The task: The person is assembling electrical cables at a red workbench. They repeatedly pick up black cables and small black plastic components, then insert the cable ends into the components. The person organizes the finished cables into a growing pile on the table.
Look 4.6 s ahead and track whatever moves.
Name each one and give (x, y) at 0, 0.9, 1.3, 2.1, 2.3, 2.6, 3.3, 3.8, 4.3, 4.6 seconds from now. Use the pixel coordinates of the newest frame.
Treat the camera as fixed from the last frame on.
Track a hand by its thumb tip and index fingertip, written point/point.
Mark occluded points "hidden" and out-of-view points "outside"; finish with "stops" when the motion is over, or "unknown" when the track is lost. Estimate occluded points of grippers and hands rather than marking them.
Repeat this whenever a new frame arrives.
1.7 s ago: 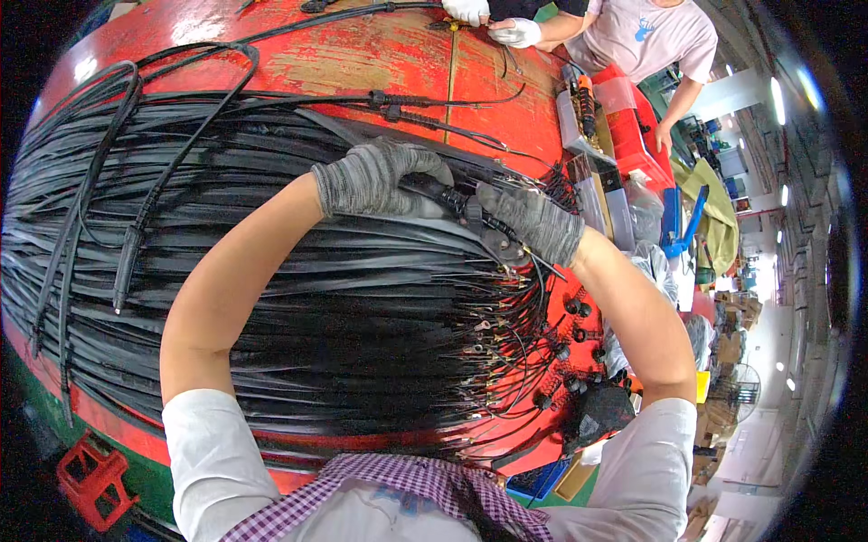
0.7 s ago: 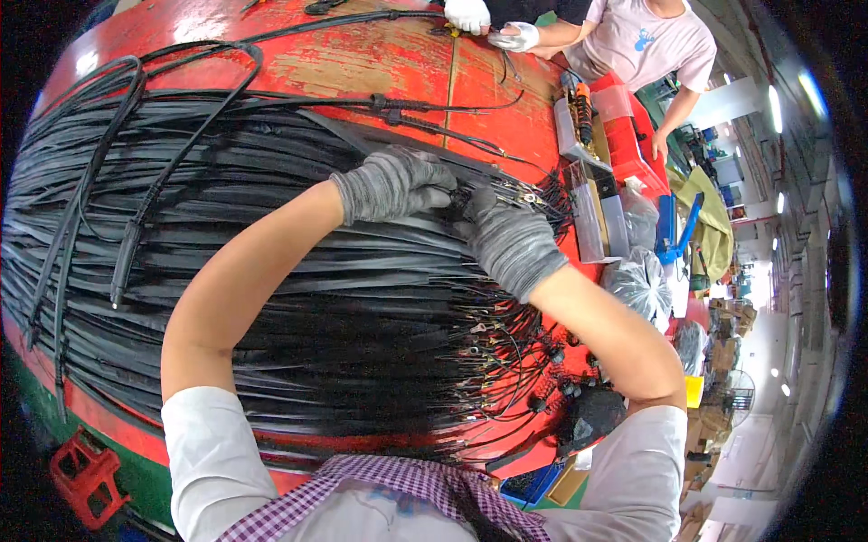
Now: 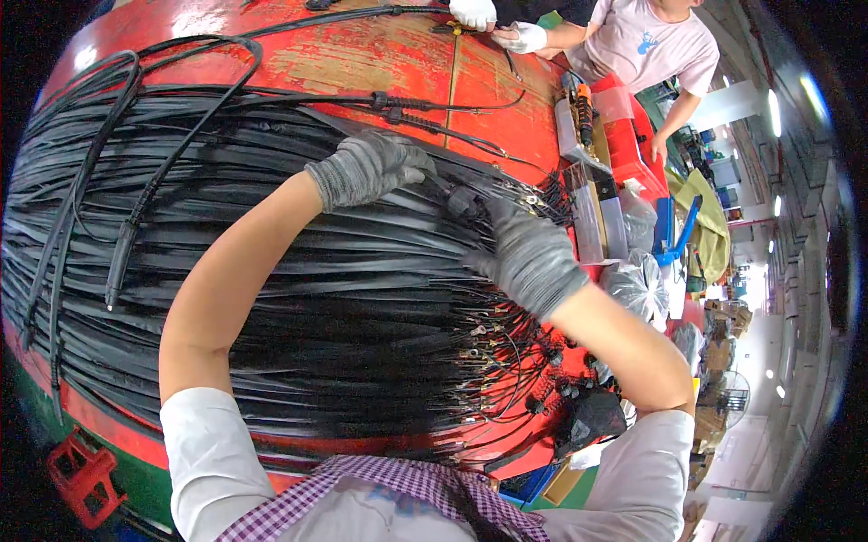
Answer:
black sleeved cable with metal terminals: (429, 183) (414, 175) (399, 166) (394, 159) (393, 160) (360, 145) (371, 143) (368, 146) (393, 146) (385, 140)
black plastic spiral cable gland: (467, 205) (449, 200) (444, 191) (433, 179) (440, 179) (431, 176) (406, 170) (396, 169) hidden hidden
left hand: (415, 178)/(423, 167) (416, 179)/(427, 169) (393, 165)/(403, 156) (387, 161)/(397, 150) (407, 177)/(427, 153) (428, 197)/(438, 174) (486, 244)/(494, 227) (475, 240)/(477, 224) (502, 230)/(495, 218) (502, 230)/(492, 216)
right hand: (478, 244)/(501, 219) (467, 224)/(471, 238) (470, 231)/(483, 213) (464, 215)/(483, 206) (469, 220)/(486, 215) (465, 220)/(483, 215) (565, 298)/(559, 282) (563, 283)/(582, 271) (523, 242)/(519, 239) (518, 247)/(519, 241)

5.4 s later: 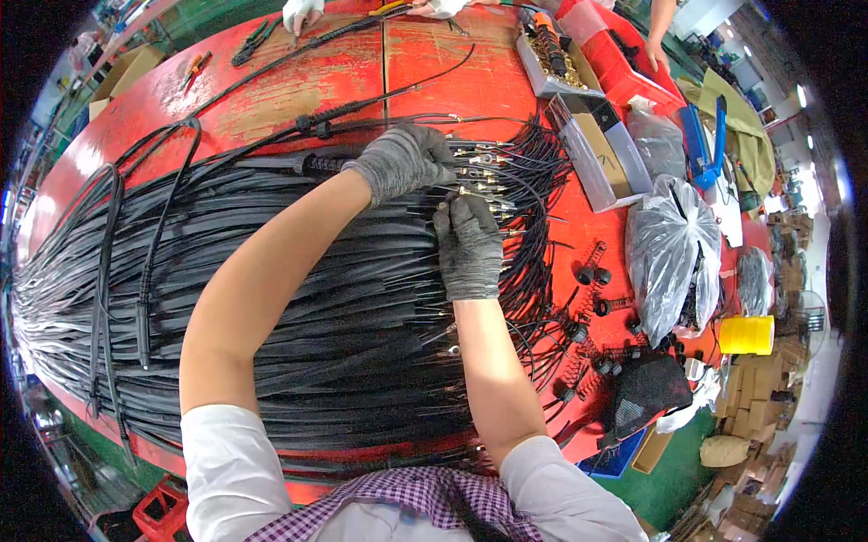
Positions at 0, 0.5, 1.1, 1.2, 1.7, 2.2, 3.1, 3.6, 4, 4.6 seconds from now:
black sleeved cable with metal terminals: (285, 163) (269, 163) (255, 163) (252, 163) (253, 166) (255, 170) (261, 167) stops
black plastic spiral cable gland: (324, 164) (312, 159) (292, 153) (294, 155) (295, 163) (297, 167) (298, 167) stops
left hand: (450, 177)/(442, 167) (443, 159)/(446, 160) (439, 145)/(436, 132) (438, 141)/(431, 127) (427, 133)/(424, 125) (424, 148)/(424, 139) (430, 173)/(444, 143) (419, 158)/(431, 141) (403, 190)/(409, 176) (426, 175)/(437, 152)
right hand: (461, 204)/(464, 192) (477, 185)/(459, 179) (450, 166)/(435, 165) (437, 167)/(425, 177) (435, 155)/(421, 180) (435, 153)/(431, 160) (449, 157)/(466, 154) (471, 143)/(469, 141) (479, 147)/(473, 145) (466, 166)/(466, 154)

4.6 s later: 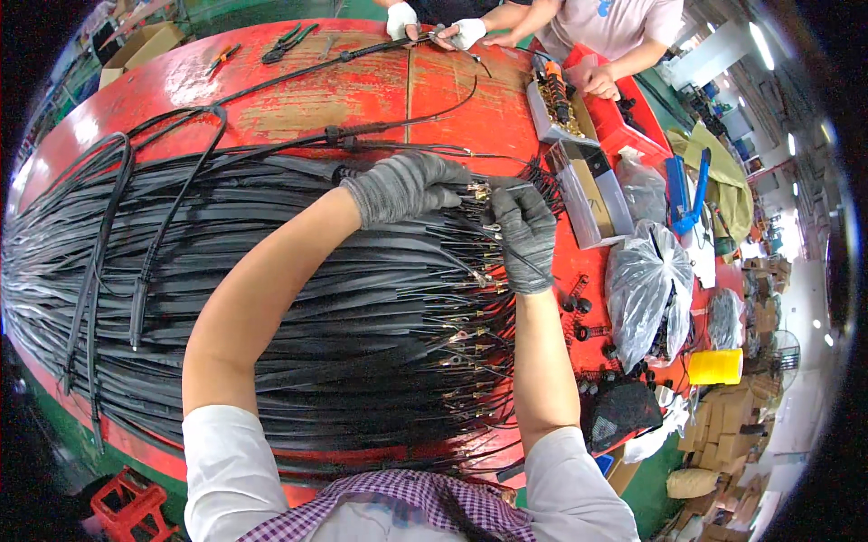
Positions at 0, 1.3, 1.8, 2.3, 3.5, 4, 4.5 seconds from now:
black sleeved cable with metal terminals: (312, 168) (332, 164) (295, 156) (295, 155) (308, 163) (302, 160) (332, 140)
black plastic spiral cable gland: (347, 175) (366, 160) hidden hidden (344, 167) (362, 149) (372, 139)
left hand: (454, 200)/(464, 182) (458, 165)/(484, 159) (461, 161)/(482, 155) (459, 167)/(478, 162) (455, 192)/(458, 174) (426, 167)/(431, 144) (428, 115)/(422, 110)
right hand: (493, 197)/(492, 188) (466, 171)/(464, 164) (471, 174)/(460, 175) (468, 173)/(462, 171) (470, 187)/(473, 179) (501, 194)/(506, 163) (568, 149)/(566, 145)

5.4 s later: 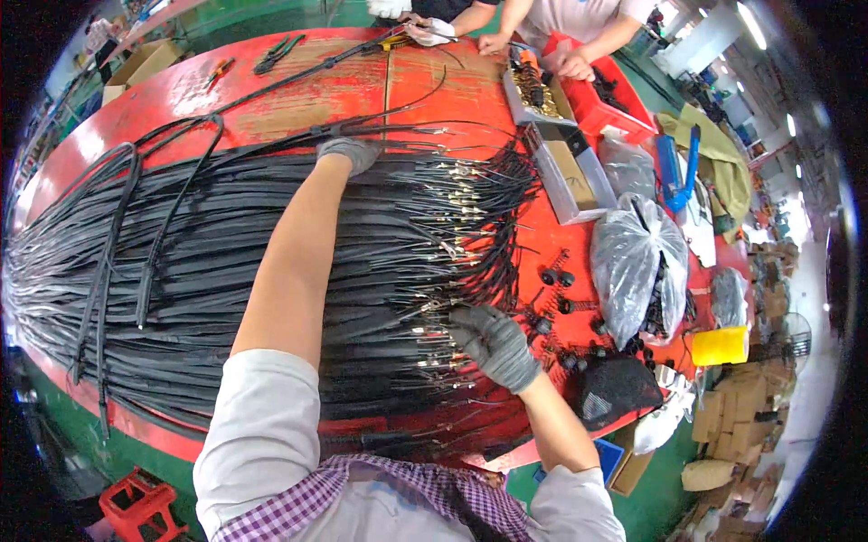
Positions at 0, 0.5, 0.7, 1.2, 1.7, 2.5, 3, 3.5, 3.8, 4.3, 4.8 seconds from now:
bunch of black sleeved cables: hidden hidden hidden (357, 177) (372, 167) (330, 152) (330, 140) (339, 141) (340, 138) (342, 132) (245, 169)
left hand: (382, 148)/(374, 135) (381, 142)/(377, 132) (376, 149)/(371, 147) (356, 182)/(362, 159) (344, 192)/(360, 151) (380, 202)/(370, 189) (395, 174)/(392, 178) (388, 163)/(387, 159) (389, 163)/(385, 158) (389, 138)/(385, 129) (303, 185)/(323, 171)
right hand: (462, 335)/(460, 319) (432, 150)/(437, 141) (405, 151)/(417, 147) (389, 161)/(388, 150) (383, 154)/(384, 157) (411, 143)/(416, 134) (406, 116)/(418, 104) (403, 119)/(414, 115) (403, 120)/(418, 117) (396, 111)/(405, 118) (213, 122)/(259, 133)

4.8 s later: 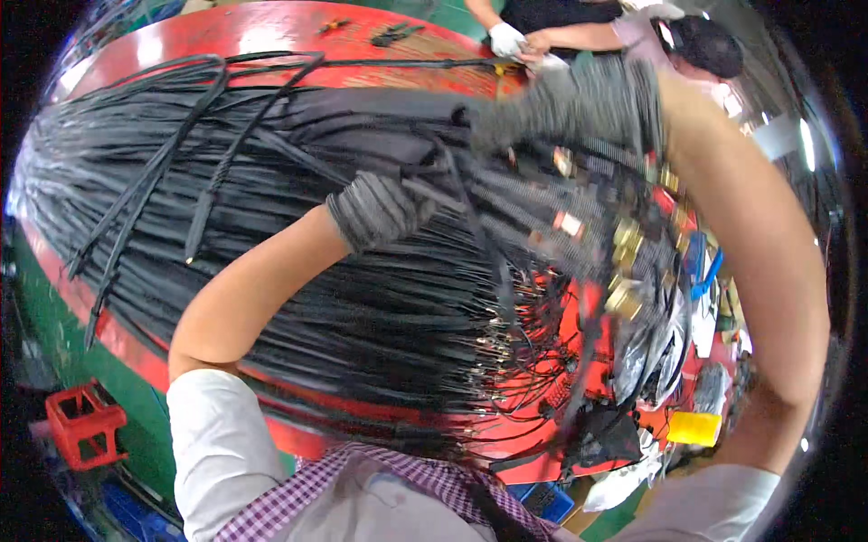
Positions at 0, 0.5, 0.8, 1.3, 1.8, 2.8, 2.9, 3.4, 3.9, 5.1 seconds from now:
bunch of black sleeved cables: (400, 142) (332, 243) (340, 266) (372, 278) (353, 283) (373, 300) stops
black sleeved cable with metal terminals: hidden hidden hidden hidden hidden (340, 113) (381, 108) (458, 275) (496, 289) (582, 268)
black plastic spiral cable gland: hidden hidden hidden hidden hidden hidden hidden hidden (574, 365) (590, 358)
left hand: (444, 180)/(459, 174) (371, 338)/(378, 316) (339, 413)/(346, 382) (467, 460)/(455, 423) (316, 386)/(319, 367) (396, 120)/(409, 105) (431, 120)/(442, 104) (496, 310)/(501, 291) (518, 316)/(517, 302) (591, 296)/(604, 274)
right hand: (495, 110)/(496, 135) (377, 365)/(411, 316) (379, 373)/(416, 314) (443, 379)/(450, 340) (448, 426)/(458, 394) (524, 196)/(514, 167) (541, 173)/(529, 148) (550, 345)/(550, 333) (626, 402)/(624, 395) (584, 367)/(593, 355)

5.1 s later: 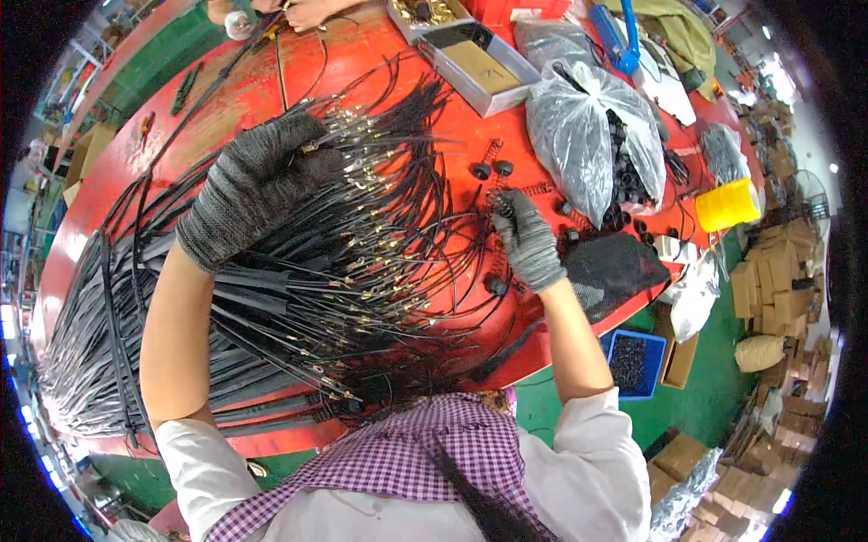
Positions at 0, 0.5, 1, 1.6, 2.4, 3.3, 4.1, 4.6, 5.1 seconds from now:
black sleeved cable with metal terminals: (271, 165) (228, 160) (245, 165) (327, 202) (328, 196) (397, 175) (384, 121) (382, 114) (411, 105)
black plastic spiral cable gland: (503, 205) (471, 184) (475, 174) (566, 198) (505, 269) (505, 236) (517, 229) (533, 209) (534, 237)
left hand: (322, 171)/(324, 138) (280, 158)/(289, 134) (291, 174)/(294, 150) (367, 220)/(369, 199) (370, 209)/(373, 191) (458, 186)/(450, 177) (445, 136)/(457, 130) (436, 125)/(441, 116) (466, 121)/(470, 108)
right hand: (502, 219)/(506, 199) (465, 197)/(471, 181) (468, 190)/(468, 176) (567, 214)/(564, 186) (523, 278)/(488, 281) (515, 261)/(489, 247) (524, 258)/(495, 232) (533, 233)/(523, 205) (555, 255)/(508, 234)

